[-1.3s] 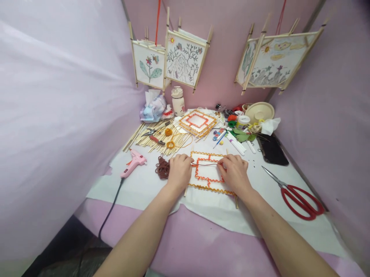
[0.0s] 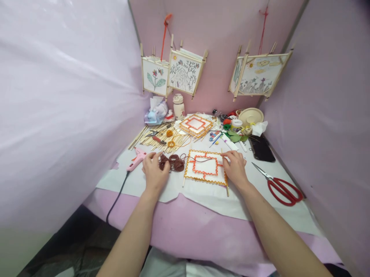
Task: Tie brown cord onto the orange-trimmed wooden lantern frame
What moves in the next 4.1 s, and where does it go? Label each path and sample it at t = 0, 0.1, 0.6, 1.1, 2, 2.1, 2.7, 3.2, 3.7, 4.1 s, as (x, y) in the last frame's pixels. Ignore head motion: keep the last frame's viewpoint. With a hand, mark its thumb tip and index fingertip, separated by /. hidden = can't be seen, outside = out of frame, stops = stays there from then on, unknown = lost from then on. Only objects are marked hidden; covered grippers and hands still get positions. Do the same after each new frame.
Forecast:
left hand: (166, 162)/(163, 154) (177, 164)/(174, 155) (198, 156)/(201, 156) (202, 155)/(202, 157) (201, 157)/(200, 159) (201, 157)/(200, 159) (202, 157)/(202, 158) (200, 155)/(200, 156) stops
right hand: (225, 158)/(220, 156) (226, 159)/(221, 157) (216, 159)/(213, 158) (209, 156)/(205, 153) (215, 157)/(213, 158) (214, 158)/(211, 159) (213, 156)/(213, 160) (216, 156)/(216, 160) (215, 156)/(215, 160) (221, 157)/(217, 157)

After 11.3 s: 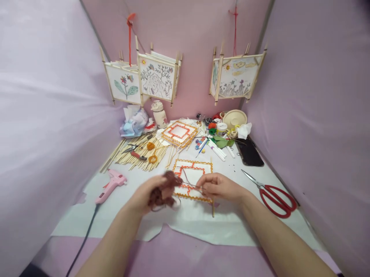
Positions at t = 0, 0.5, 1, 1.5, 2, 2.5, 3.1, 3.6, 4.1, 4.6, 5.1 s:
brown cord bundle: (164, 191) (140, 168) (160, 178) (151, 182) (147, 181) (159, 182) (151, 185) stops
orange-trimmed wooden lantern frame: (193, 178) (193, 178) (188, 178) (191, 183) (193, 185) stops
left hand: (170, 179)/(171, 184) (138, 167)/(143, 166) (164, 176)/(163, 173) (178, 185)/(176, 182) (164, 184)/(170, 189) (164, 175)/(167, 170) (182, 180)/(186, 180) (177, 174)/(178, 174) (181, 176)/(182, 175) (179, 180)/(179, 181) (182, 182)/(183, 184)
right hand: (204, 185)/(196, 189) (208, 167)/(204, 166) (214, 168)/(210, 164) (209, 171)/(208, 166) (211, 169)/(208, 165) (209, 168)/(205, 167) (200, 168)/(199, 171) (195, 175)/(194, 176) (190, 176)/(188, 176) (204, 173)/(200, 169) (201, 175)/(202, 179)

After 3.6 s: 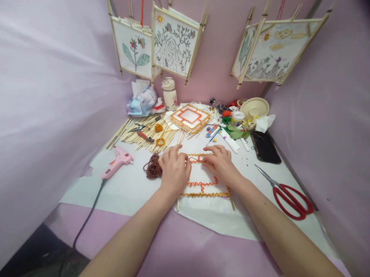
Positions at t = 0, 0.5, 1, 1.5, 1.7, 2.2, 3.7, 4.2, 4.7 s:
left hand: (187, 160)/(188, 160) (192, 162)/(193, 162) (187, 166)/(188, 167) (191, 168)/(191, 170) (190, 168)/(190, 169) (193, 168)/(191, 170) (192, 167)/(194, 166) (185, 162)/(186, 162) (141, 173)/(141, 167)
right hand: (204, 163)/(203, 163) (200, 163)/(198, 163) (215, 162)/(211, 157) (211, 164)/(211, 168) (211, 162)/(211, 165) (214, 163)/(212, 164) (221, 158)/(214, 157) stops

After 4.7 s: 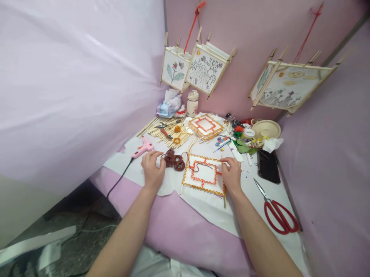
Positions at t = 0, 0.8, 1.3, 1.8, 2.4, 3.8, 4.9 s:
pink hot glue gun: (143, 148) (144, 148) (146, 146) (146, 148) (146, 147) (239, 169) (238, 168)
left hand: (161, 158)/(162, 154) (139, 158)/(137, 150) (140, 157)/(141, 153) (139, 155)/(135, 147) (148, 151)/(143, 150) (210, 166)/(210, 167) unknown
right hand: (225, 166)/(220, 162) (223, 166)/(218, 163) (223, 165)/(218, 163) (224, 165)/(218, 162) (224, 165)/(219, 163) (231, 169)/(228, 168) (230, 170)/(227, 169)

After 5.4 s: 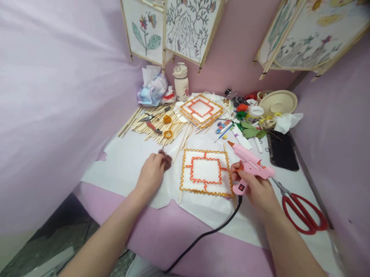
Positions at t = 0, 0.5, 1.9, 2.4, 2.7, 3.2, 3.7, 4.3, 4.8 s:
brown cord bundle: (164, 158) (140, 134) (134, 140) (130, 141) stops
orange-trimmed wooden lantern frame: (206, 171) (206, 171) (206, 171) (206, 171) (206, 171) (206, 169) (206, 169) (204, 163) (202, 161)
pink hot glue gun: (249, 165) hidden (235, 174) (241, 171) (242, 172) (241, 170) (244, 170) (258, 169) (253, 169)
left hand: (162, 159)/(164, 161) (148, 146)/(138, 128) (211, 185)/(213, 181) (207, 183)/(209, 181) (206, 182)/(207, 182) (177, 155)/(179, 153) (175, 154)/(178, 155) (181, 157)/(177, 157) (183, 158)/(179, 157)

